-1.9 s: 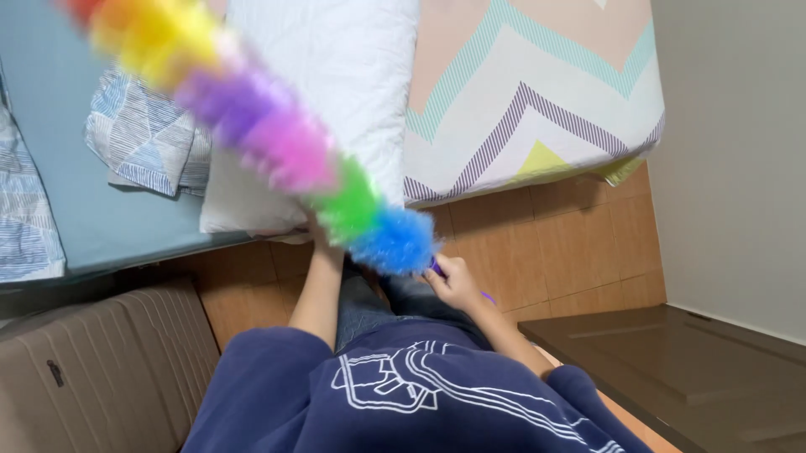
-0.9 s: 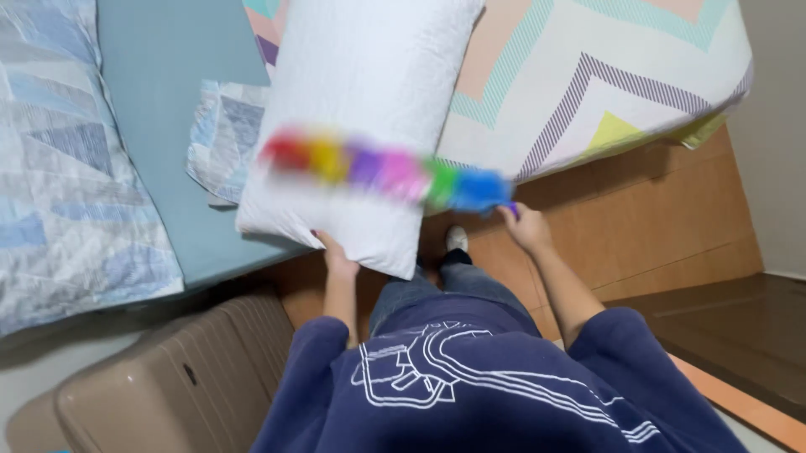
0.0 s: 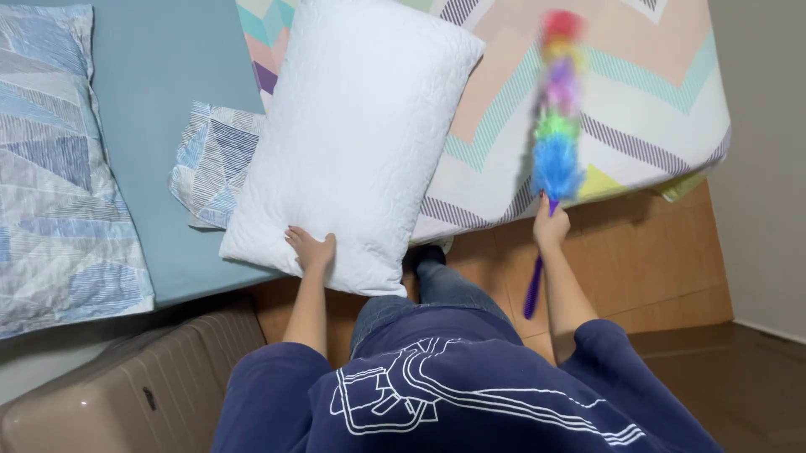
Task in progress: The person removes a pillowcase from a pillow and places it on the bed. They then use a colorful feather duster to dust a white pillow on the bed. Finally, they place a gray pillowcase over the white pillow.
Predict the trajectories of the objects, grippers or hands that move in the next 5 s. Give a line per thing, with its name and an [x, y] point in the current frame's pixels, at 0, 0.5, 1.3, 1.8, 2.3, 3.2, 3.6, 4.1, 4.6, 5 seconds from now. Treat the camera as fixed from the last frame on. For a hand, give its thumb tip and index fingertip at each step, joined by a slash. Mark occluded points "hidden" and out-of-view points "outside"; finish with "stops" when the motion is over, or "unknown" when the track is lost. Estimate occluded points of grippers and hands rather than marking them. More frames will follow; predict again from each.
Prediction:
white pillow: [355, 141] [364, 121] [358, 110] [354, 126] [358, 109] [350, 126] [353, 118] [365, 109] [362, 119] [368, 122]
rainbow feather duster: [555, 132] [401, 212] [415, 139] [475, 31] [319, 152] [449, 92] [425, 107] [527, 119] [544, 120] [358, 137]
left hand: [332, 234]/[289, 226] [342, 231]/[300, 223] [379, 212]/[334, 195] [383, 220]/[333, 194] [379, 249]/[348, 215] [380, 255]/[339, 223] [380, 259]/[341, 223] [383, 268]/[344, 223] [377, 276]/[340, 225] [379, 285]/[347, 235]
right hand: [541, 193]/[538, 212] [498, 214]/[501, 209] [516, 177]/[512, 181] [482, 147]/[477, 149] [449, 178]/[445, 176] [510, 171]/[511, 184] [491, 202]/[490, 209] [515, 217]/[513, 233] [553, 190]/[551, 207] [428, 233]/[430, 239]

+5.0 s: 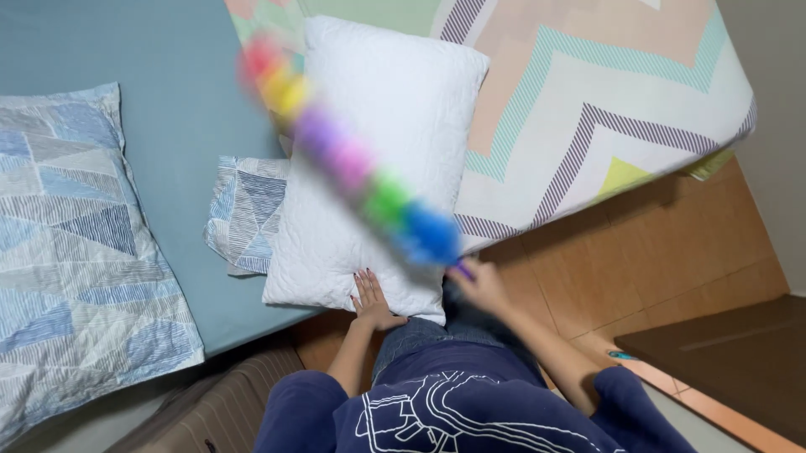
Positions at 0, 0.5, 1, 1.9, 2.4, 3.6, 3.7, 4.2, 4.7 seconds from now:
white pillow: [375, 170] [368, 174] [379, 148] [371, 171] [371, 171] [350, 179] [350, 188] [364, 176] [360, 189]
rainbow feather duster: [368, 186] [486, 77] [357, 274] [326, 247] [414, 323] [514, 114] [570, 99] [413, 210] [388, 173]
left hand: [408, 322]/[371, 275] [409, 316]/[370, 267] [410, 300]/[383, 275] [405, 333]/[375, 344] [372, 323]/[383, 317] [305, 280]/[325, 267] [307, 280]/[326, 269] [342, 292]/[341, 292] [346, 273]/[303, 283]
right hand: [451, 271]/[453, 276] [508, 142]/[517, 165] [446, 273]/[453, 268] [445, 223]/[446, 213] [488, 307]/[500, 292] [562, 184]/[564, 200] [566, 166]/[564, 185] [525, 206]/[518, 197] [479, 246]/[477, 243]

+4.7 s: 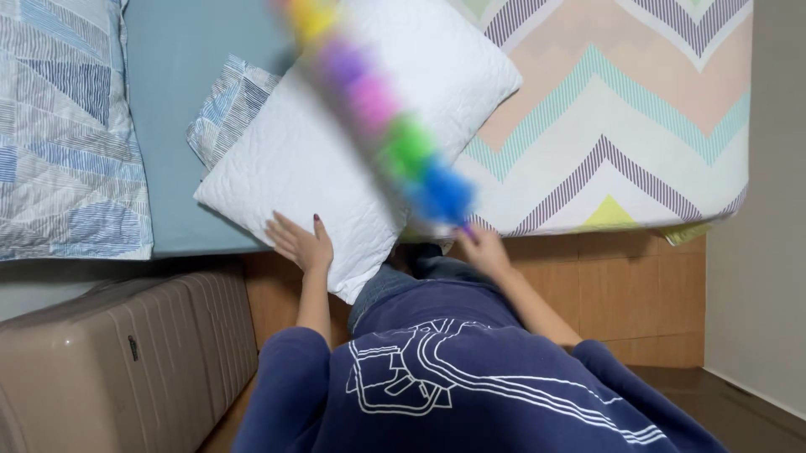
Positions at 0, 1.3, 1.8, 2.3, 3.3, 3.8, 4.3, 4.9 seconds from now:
white pillow: [359, 138] [359, 134] [377, 124] [368, 122] [460, 199] [491, 167] [436, 138] [453, 146]
rainbow feather duster: [393, 132] [439, 121] [289, 222] [616, 149] [614, 127] [720, 57] [459, 126] [473, 127]
left hand: [315, 220]/[268, 216] [333, 211]/[295, 205] [337, 233]/[331, 219] [323, 230]/[342, 239] [529, 308]/[523, 289] [354, 244]/[373, 244] [323, 228]/[326, 237] [384, 239]/[382, 248]
right hand: [457, 232]/[455, 229] [506, 182]/[516, 191] [400, 235]/[413, 233] [580, 206]/[566, 229] [592, 141]/[564, 130] [700, 37]/[694, 67] [454, 205]/[455, 214] [469, 192]/[473, 183]

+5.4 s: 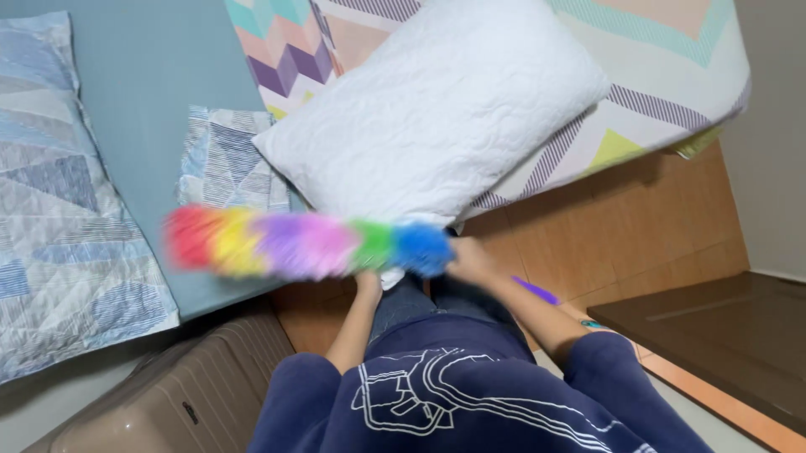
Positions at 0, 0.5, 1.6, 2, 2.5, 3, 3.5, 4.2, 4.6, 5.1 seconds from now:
white pillow: [435, 126] [439, 134] [424, 122] [431, 114] [424, 94] [426, 113] [431, 102] [433, 108] [438, 97] [432, 106]
rainbow feather duster: [346, 245] [494, 164] [427, 199] [646, 57] [403, 172] [526, 49] [486, 75] [484, 115] [454, 94] [551, 77]
left hand: [367, 246]/[368, 239] [368, 244]/[374, 252] [358, 254]/[323, 249] [400, 194]/[358, 180] [418, 191]/[388, 182] [416, 185]/[378, 172] [412, 223]/[381, 181] [396, 223]/[381, 184] [403, 216]/[387, 178] [385, 227]/[368, 194]
right hand: [441, 262]/[440, 251] [519, 242]/[518, 247] [504, 218]/[511, 209] [616, 113]/[612, 121] [497, 183]/[482, 164] [531, 145]/[528, 139] [552, 129]/[553, 123] [549, 179]/[551, 169] [494, 185]/[494, 177] [566, 135]/[574, 147]

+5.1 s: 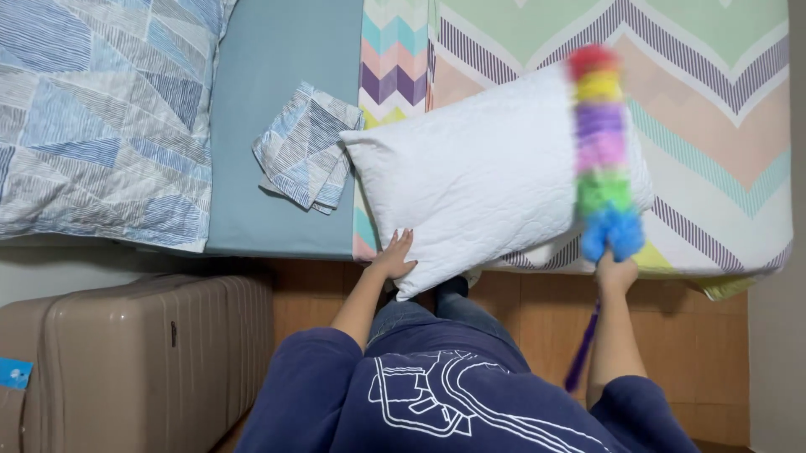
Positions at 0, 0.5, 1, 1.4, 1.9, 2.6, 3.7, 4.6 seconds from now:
white pillow: [494, 176] [490, 170] [482, 170] [487, 169] [474, 169] [473, 180] [464, 166] [449, 179]
rainbow feather duster: [603, 186] [406, 222] [653, 204] [420, 193] [662, 152] [657, 246] [608, 213] [415, 221]
left hand: [416, 264]/[411, 230] [413, 272]/[404, 250] [410, 271]/[397, 235] [411, 273]/[397, 238] [411, 271]/[393, 238] [404, 274]/[370, 249] [383, 209]/[402, 208] [346, 260]/[317, 262]
right hand: [605, 238]/[608, 252] [479, 255]/[475, 243] [616, 240]/[614, 250] [494, 250]/[488, 234] [633, 207]/[628, 216] [624, 282]/[619, 288] [583, 287]/[581, 278] [497, 273]/[492, 261]

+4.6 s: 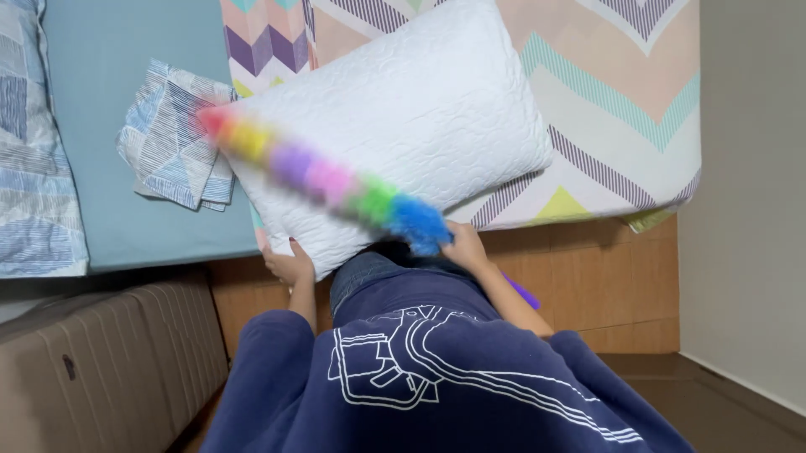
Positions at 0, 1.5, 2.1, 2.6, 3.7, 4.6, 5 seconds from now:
white pillow: [390, 136] [358, 132] [357, 121] [368, 123] [369, 134] [378, 139] [371, 145]
rainbow feather duster: [353, 191] [425, 132] [596, 155] [302, 210] [455, 120] [613, 145] [580, 143]
left hand: [292, 240]/[261, 246] [326, 230]/[296, 189] [314, 228]/[289, 187] [316, 237]/[308, 216] [312, 234]/[294, 193] [308, 258]/[289, 249] [309, 265]/[275, 259]
right hand: [445, 234]/[440, 223] [457, 216]/[460, 218] [560, 188]/[562, 192] [390, 221]/[379, 205] [491, 185]/[489, 180] [571, 161]/[585, 172] [450, 218]/[471, 205]

